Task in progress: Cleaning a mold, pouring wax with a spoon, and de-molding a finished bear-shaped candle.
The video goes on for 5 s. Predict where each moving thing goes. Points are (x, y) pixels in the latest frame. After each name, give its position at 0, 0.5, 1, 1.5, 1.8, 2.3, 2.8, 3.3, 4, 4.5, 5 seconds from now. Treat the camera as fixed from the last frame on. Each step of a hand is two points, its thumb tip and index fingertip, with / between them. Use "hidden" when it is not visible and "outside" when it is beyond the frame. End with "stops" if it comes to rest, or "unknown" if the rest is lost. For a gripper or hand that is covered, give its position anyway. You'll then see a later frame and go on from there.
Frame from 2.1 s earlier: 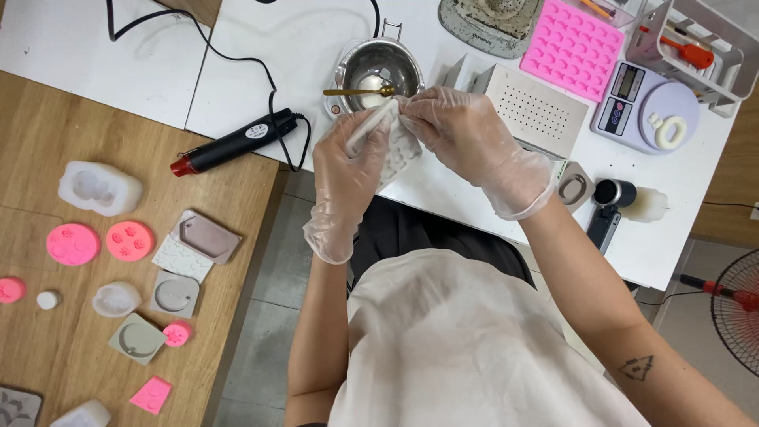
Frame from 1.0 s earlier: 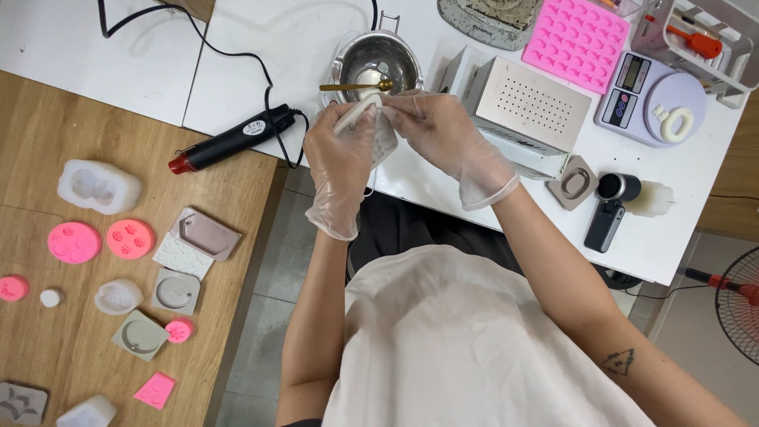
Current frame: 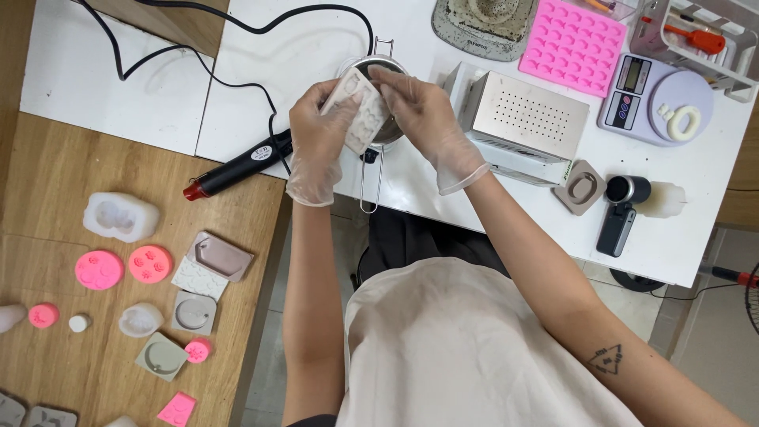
white silicone mold with small cavities: (358, 109) (358, 154) (301, 215) (348, 223) (474, 204) (505, 119) (491, 119) (510, 121) stops
long gold spoon: (350, 113) (350, 113) (336, 115) (362, 96) (381, 92) (427, 57) (441, 74) (412, 130) (461, 153) (479, 170) (503, 171)
steel melting pot with wire handle: (379, 97) (379, 97) (379, 97) (379, 97) (379, 97) (379, 97) (379, 97) (379, 97) (381, 131) (454, 163) (466, 160)
left hand: (354, 101)/(346, 86) (357, 142)/(326, 132) (282, 216)/(275, 220) (334, 229)/(342, 213) (467, 215)/(458, 205) (507, 146)/(485, 130) (496, 153)/(472, 142) (351, 180)/(324, 183) (386, 193)/(389, 232) (448, 251)/(437, 298) (459, 252)/(447, 293)
right hand: (388, 96)/(375, 71) (381, 154)/(378, 144) (332, 123)/(322, 93) (355, 90)/(355, 80) (393, 73)/(394, 68) (467, 24)/(464, 27) (495, 50)/(487, 50) (443, 137)/(446, 138) (492, 170)/(493, 168) (498, 194)/(516, 192) (566, 189)/(556, 177)

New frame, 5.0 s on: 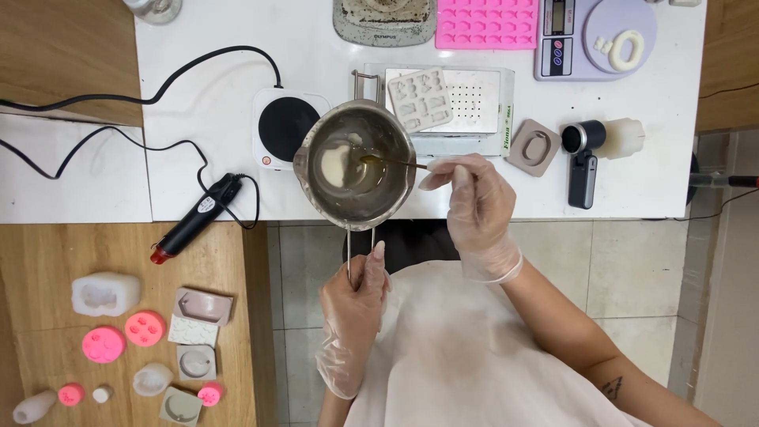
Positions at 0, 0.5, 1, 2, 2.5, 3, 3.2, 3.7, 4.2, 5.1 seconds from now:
long gold spoon: (400, 164) (403, 173) (410, 164) (448, 96) (443, 55) (405, 116) (396, 125) (397, 125) (408, 126) (450, 94)
steel melting pot with wire handle: (357, 165) (357, 166) (365, 158) (377, 80) (370, 58) (350, 86) (348, 97) (349, 113) (364, 118) (378, 91)
left hand: (382, 252)/(381, 294) (381, 252)/(378, 297) (386, 243)/(384, 285) (390, 160)/(391, 204) (385, 146)/(379, 186) (365, 168)/(366, 214) (365, 181)/(370, 225) (366, 193)/(370, 236) (377, 198)/(378, 241) (387, 169)/(385, 215)
right hand: (457, 170)/(445, 160) (459, 168)/(446, 166) (458, 148)/(445, 153) (514, 69)/(487, 81) (508, 32)/(485, 42) (449, 147)/(427, 133) (431, 144)/(416, 136) (446, 138)/(426, 137) (464, 112)/(440, 120) (514, 69)/(490, 81)

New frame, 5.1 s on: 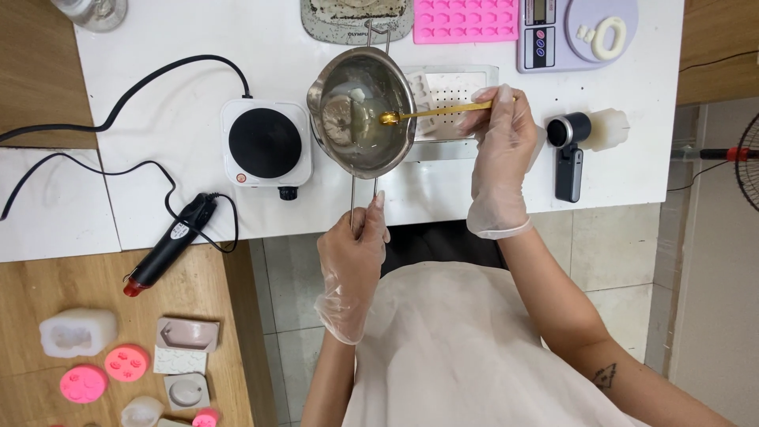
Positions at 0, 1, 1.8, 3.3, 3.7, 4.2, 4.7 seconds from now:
long gold spoon: (439, 111) (469, 83) (470, 82) (475, 73) (464, 90) (467, 81) (450, 85)
steel melting pot with wire handle: (362, 113) (343, 117) (342, 122) (342, 122) (348, 116) (353, 126) (350, 129)
left hand: (376, 196)/(377, 244) (367, 202)/(368, 243) (366, 205)/(366, 244) (366, 205)/(360, 249) (370, 204)/(362, 246) (372, 212)/(361, 255) (369, 213)/(360, 256)
right hand: (506, 85)/(480, 98) (536, 71)/(510, 78) (535, 71)/(509, 76) (538, 64)/(518, 68) (538, 70)/(512, 79) (510, 59)/(496, 66) (479, 67)/(468, 77)

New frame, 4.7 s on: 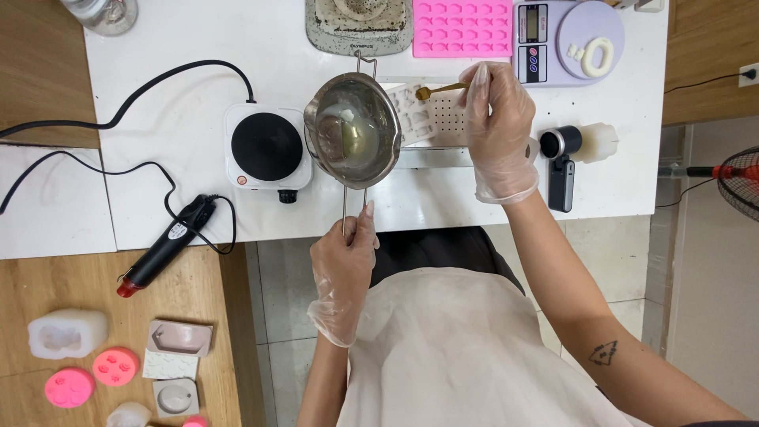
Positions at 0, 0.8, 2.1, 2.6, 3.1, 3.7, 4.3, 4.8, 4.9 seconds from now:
long gold spoon: (448, 88) (457, 93) (466, 85) (467, 80) (466, 80) (459, 85) (473, 82) (425, 121) (425, 124)
steel melting pot with wire handle: (353, 130) (363, 123) (365, 117) (355, 124) (356, 124) (356, 125) (359, 127) (372, 125) (373, 125)
left hand: (372, 212)/(363, 253) (378, 205)/(370, 246) (381, 200)/(375, 241) (373, 205)/(364, 246) (374, 206)/(366, 245) (374, 206)/(366, 246) (377, 208)/(367, 247) (384, 204)/(378, 247) (384, 204)/(380, 246)
right hand: (475, 70)/(464, 80) (524, 74)/(503, 82) (534, 65)/(511, 78) (531, 64)/(507, 74) (526, 65)/(503, 71) (499, 79)/(487, 82) (532, 74)/(513, 78) (479, 102)/(460, 109) (476, 101)/(458, 110)

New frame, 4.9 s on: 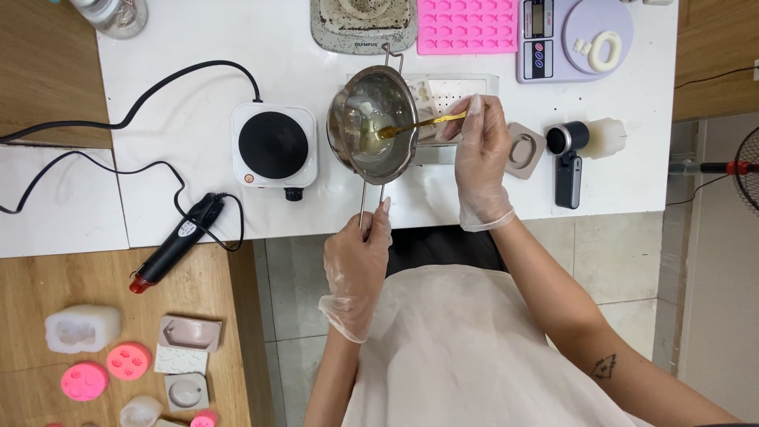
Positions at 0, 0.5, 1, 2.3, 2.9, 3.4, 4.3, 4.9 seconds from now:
long gold spoon: (426, 123) (437, 113) (472, 81) (469, 84) (465, 78) (468, 79) (453, 88) (474, 87)
right hand: (477, 101)/(459, 110) (498, 85)/(473, 98) (534, 64)/(512, 72) (529, 72)/(508, 76) (521, 69)/(505, 72) (522, 71)/(507, 72) (492, 90)/(481, 92) (524, 79)/(509, 83)

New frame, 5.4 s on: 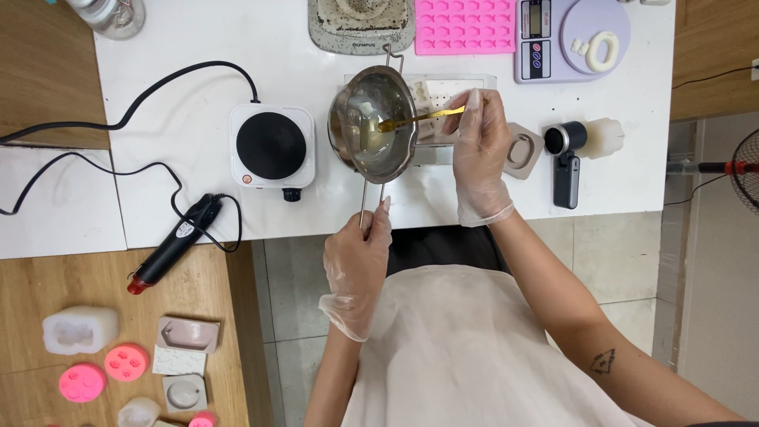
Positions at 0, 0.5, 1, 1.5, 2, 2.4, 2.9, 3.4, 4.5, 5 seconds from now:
long gold spoon: (425, 117) (427, 117) (466, 80) (467, 76) (465, 77) (465, 77) (465, 77) (460, 82) (483, 68) (406, 165)
steel melting pot with wire handle: (374, 125) (377, 123) (369, 120) (361, 119) (363, 121) (363, 122) (363, 124) (363, 124) (355, 126) (355, 142)
left hand: (384, 206)/(377, 246) (385, 205)/(380, 243) (385, 206)/(375, 243) (377, 206)/(368, 246) (380, 208)/(370, 246) (379, 207)/(370, 245) (380, 208)/(371, 244) (380, 208)/(370, 246) (374, 209)/(364, 250) (371, 224)/(372, 267)
right hand: (475, 96)/(456, 105) (480, 87)/(458, 101) (531, 61)/(509, 73) (529, 62)/(507, 70) (522, 65)/(504, 70) (517, 67)/(503, 70) (518, 68)/(502, 71) (503, 75)/(489, 79) (557, 52)/(533, 62) (473, 162)/(448, 172)

